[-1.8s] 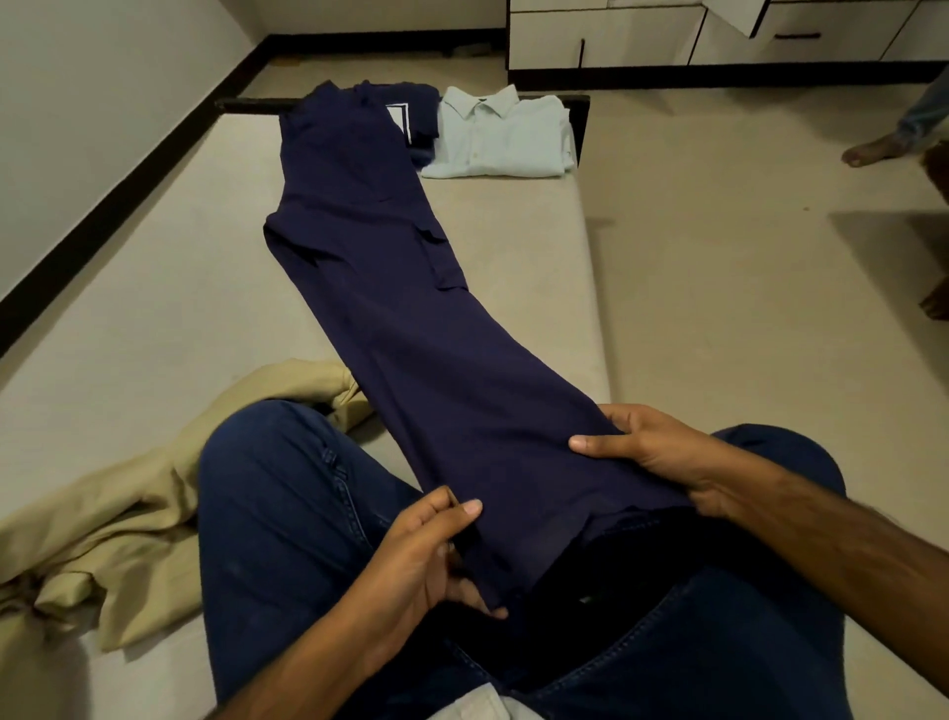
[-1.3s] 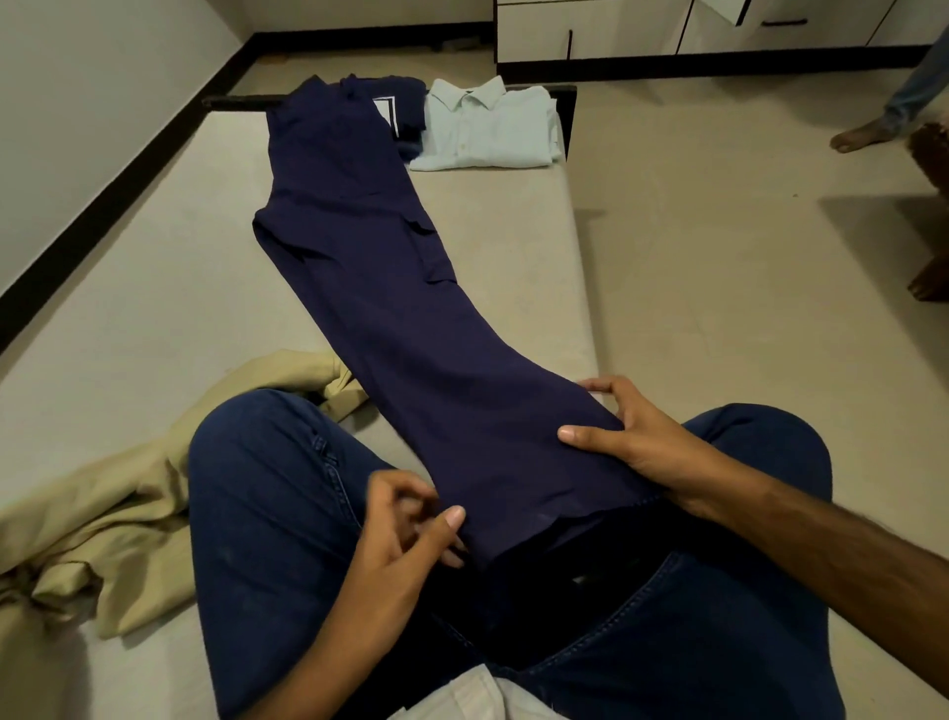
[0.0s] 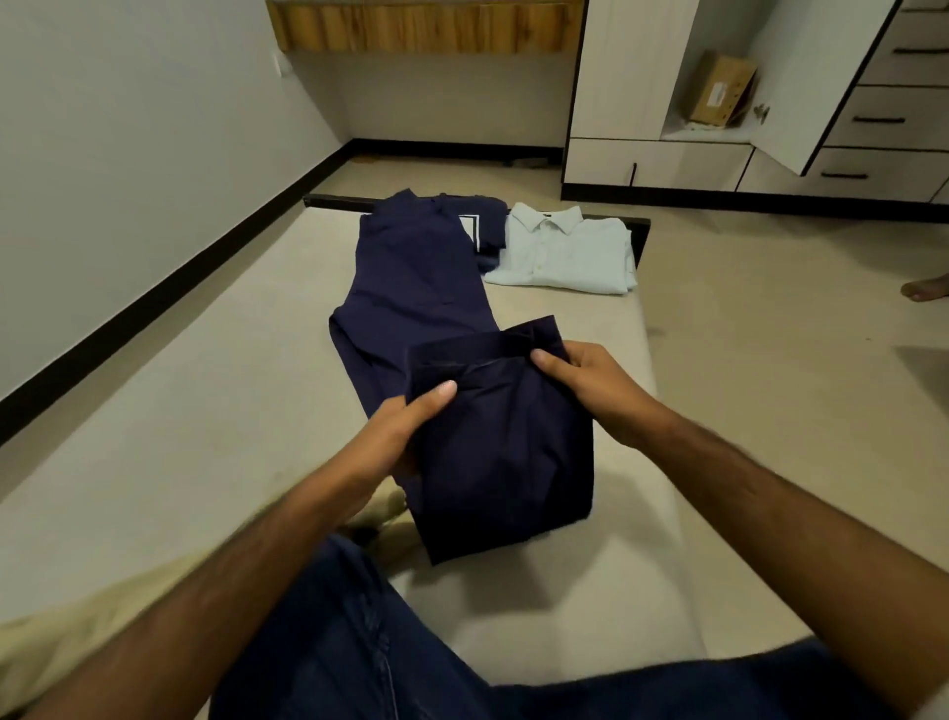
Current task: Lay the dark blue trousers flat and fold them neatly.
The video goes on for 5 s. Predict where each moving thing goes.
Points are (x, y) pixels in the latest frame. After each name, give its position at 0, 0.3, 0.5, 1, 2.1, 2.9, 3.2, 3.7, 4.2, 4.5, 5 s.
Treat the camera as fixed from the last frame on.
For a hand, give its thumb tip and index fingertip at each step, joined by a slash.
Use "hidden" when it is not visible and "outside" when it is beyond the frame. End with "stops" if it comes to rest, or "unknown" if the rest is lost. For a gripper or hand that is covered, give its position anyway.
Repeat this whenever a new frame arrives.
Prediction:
dark blue trousers: (430, 330) (426, 356) (434, 366) (442, 366) (442, 372) (444, 376) (451, 409) (444, 360) (419, 347) (428, 353) (429, 351)
left hand: (464, 398)/(472, 415) (446, 440)/(441, 456) (467, 532)/(475, 488) (480, 523)/(465, 530) (432, 489)/(451, 457) (471, 576)/(492, 507) (500, 587)/(520, 579) (394, 333)/(381, 334) (446, 443)/(443, 384) (420, 461)/(437, 405) (419, 472)/(436, 419)
right hand: (527, 354)/(515, 365) (501, 398)/(512, 431) (528, 497)/(528, 483) (558, 465)/(568, 464) (487, 505)/(481, 453) (574, 528)/(502, 503) (630, 540)/(546, 549) (500, 315)/(480, 304) (453, 355)/(450, 323) (507, 442)/(472, 408) (511, 437)/(460, 410)

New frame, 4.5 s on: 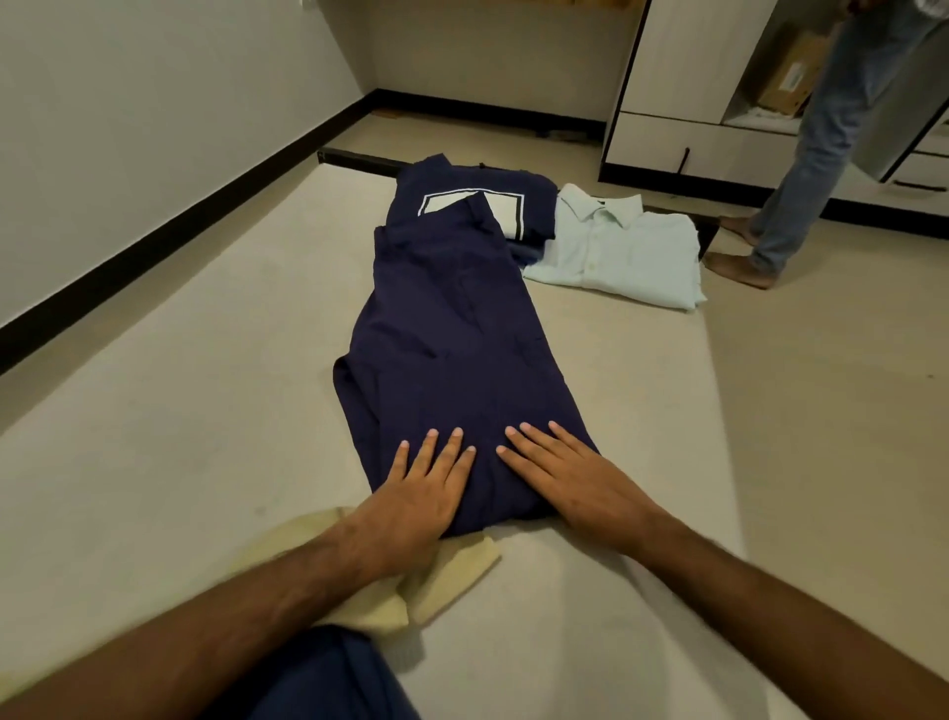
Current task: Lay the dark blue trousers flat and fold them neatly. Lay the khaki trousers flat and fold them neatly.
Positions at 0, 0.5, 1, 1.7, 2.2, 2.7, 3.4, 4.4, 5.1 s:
dark blue trousers: (460, 371) (465, 378) (482, 467) (467, 361) (438, 366) (441, 374) (438, 390) (307, 294) (286, 301)
left hand: (439, 509)/(466, 440) (438, 528)/(464, 459) (397, 586)/(467, 547) (377, 287)/(364, 284) (386, 315)/(371, 318) (426, 323)/(428, 311) (362, 377)/(320, 368) (260, 297)/(223, 292) (176, 590)/(176, 572)
right hand: (546, 492)/(508, 446) (555, 491)/(496, 453) (635, 566)/(578, 553) (543, 265)/(522, 237) (459, 347)/(469, 310) (425, 311)/(443, 293) (513, 347)/(500, 366) (350, 306)/(391, 292) (277, 498)/(307, 490)

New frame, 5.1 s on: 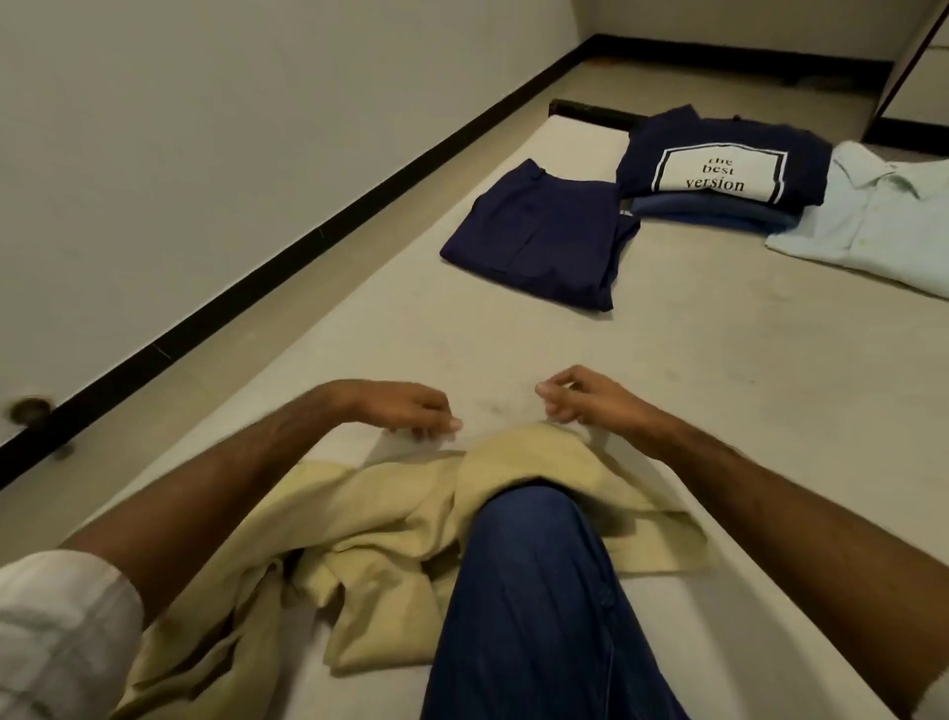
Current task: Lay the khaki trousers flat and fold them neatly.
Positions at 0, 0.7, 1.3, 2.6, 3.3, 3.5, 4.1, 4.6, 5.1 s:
khaki trousers: (389, 534) (395, 478) (515, 420) (663, 276) (538, 327) (519, 299) (511, 133) outside hidden
left hand: (455, 444)/(442, 435) (479, 350)/(478, 354) (474, 387)/(437, 320) unknown
right hand: (531, 399)/(542, 402) (647, 397)/(672, 308) (683, 470)/(667, 397) outside/(841, 190) (900, 83)/outside outside outside unknown

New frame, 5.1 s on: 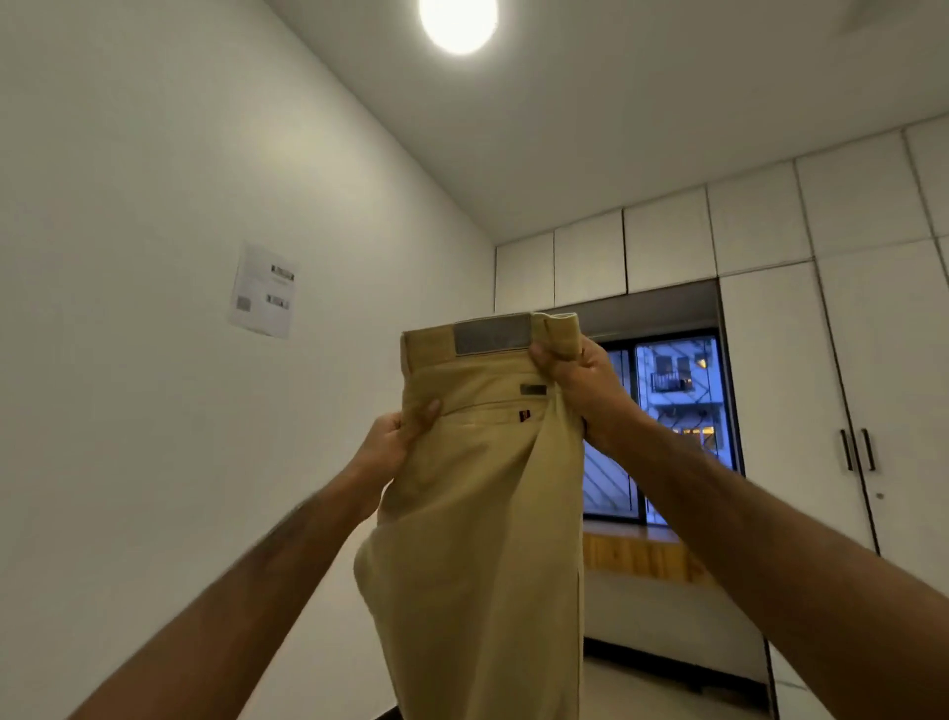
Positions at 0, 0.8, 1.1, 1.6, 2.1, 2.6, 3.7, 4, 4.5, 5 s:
khaki trousers: (482, 542) (296, 471) (367, 706) outside outside outside outside outside outside outside
left hand: (444, 396)/(444, 422) (392, 259)/(382, 276) (450, 494)/(454, 512) outside outside outside outside outside outside outside
right hand: (536, 347)/(533, 342) (492, 264)/(485, 268) (533, 519)/(531, 518) outside outside outside outside outside outside unknown

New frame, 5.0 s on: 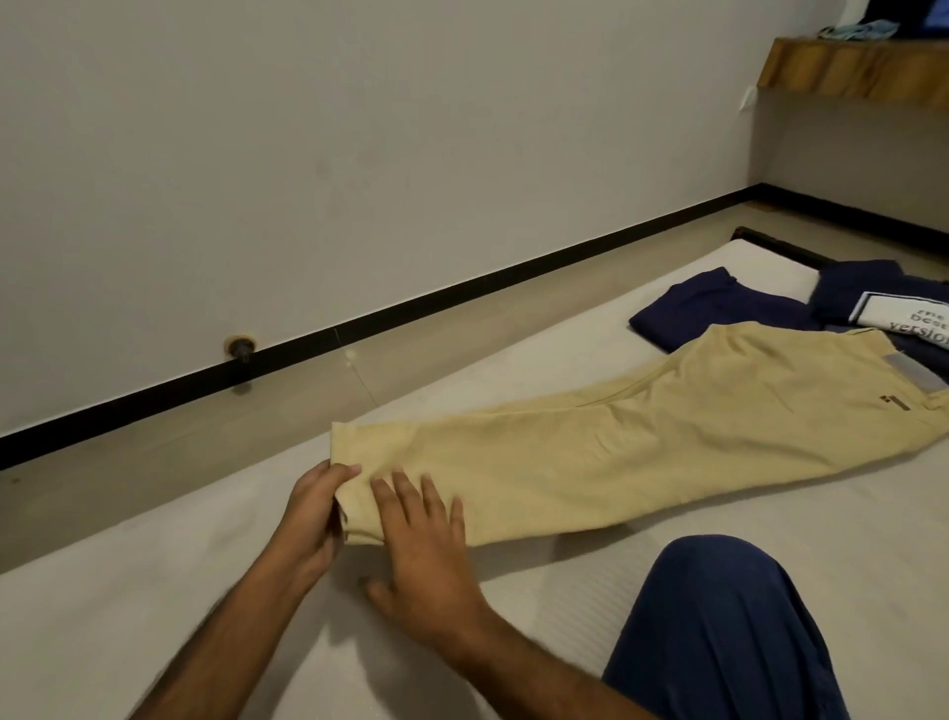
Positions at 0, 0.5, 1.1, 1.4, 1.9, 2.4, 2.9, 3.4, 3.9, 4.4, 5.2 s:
khaki trousers: (645, 438) (724, 408) (715, 417) (699, 395) (636, 443) (603, 462) (582, 424) (618, 458) (628, 432) (655, 439) (747, 300)
left hand: (359, 473)/(372, 464) (544, 365)/(552, 368) (551, 454)/(531, 444) (531, 384)/(524, 372) (508, 385)/(500, 365) (492, 449)/(430, 450) (550, 357)/(536, 347) (583, 416)/(572, 396) (615, 382)/(588, 372) (639, 490)/(655, 462) (747, 254)/(730, 257)
right hand: (359, 581)/(375, 480) (585, 413)/(576, 389) (637, 473)/(634, 441) (610, 429)/(604, 399) (518, 392)/(483, 431) (638, 463)/(633, 449) (567, 452)/(560, 408) (690, 428)/(686, 428) (681, 409)/(692, 406) (756, 385)/(698, 438) (792, 291)/(808, 298)

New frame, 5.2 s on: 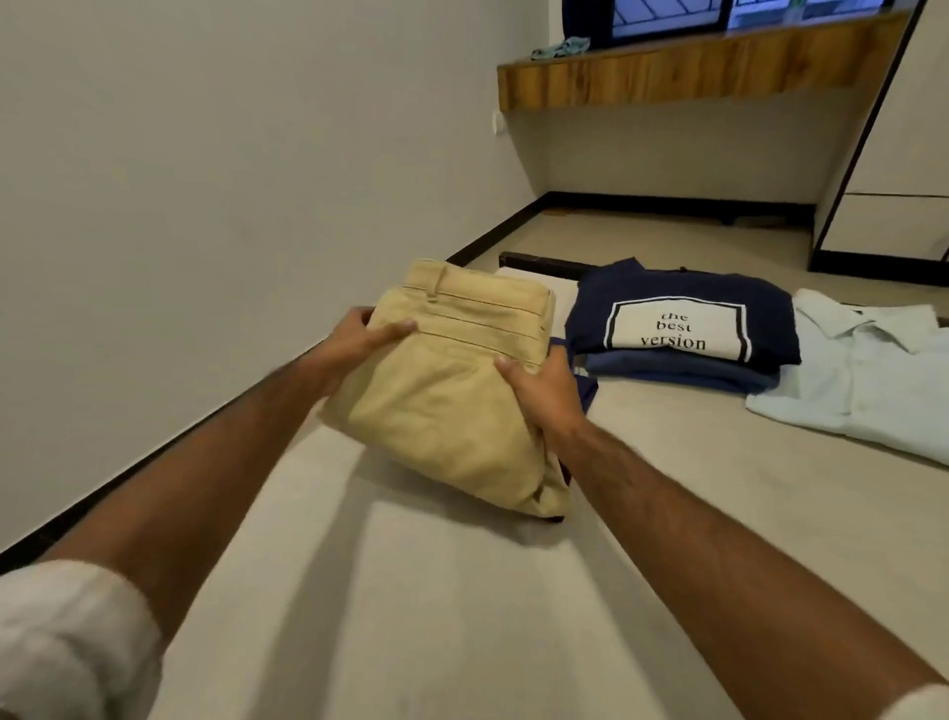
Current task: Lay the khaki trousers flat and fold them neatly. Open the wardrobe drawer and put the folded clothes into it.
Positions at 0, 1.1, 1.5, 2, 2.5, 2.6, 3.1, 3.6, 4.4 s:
khaki trousers: (449, 386) (484, 400) (466, 390) (466, 390) (466, 390) (466, 390) (466, 390) (466, 390) hidden
left hand: (423, 327)/(415, 332) (459, 364)/(440, 339) (516, 329)/(484, 309) outside/(742, 53) unknown
right hand: (496, 358)/(528, 352) (516, 382)/(548, 355) (574, 359)/(586, 311) outside/(879, 44) outside unknown

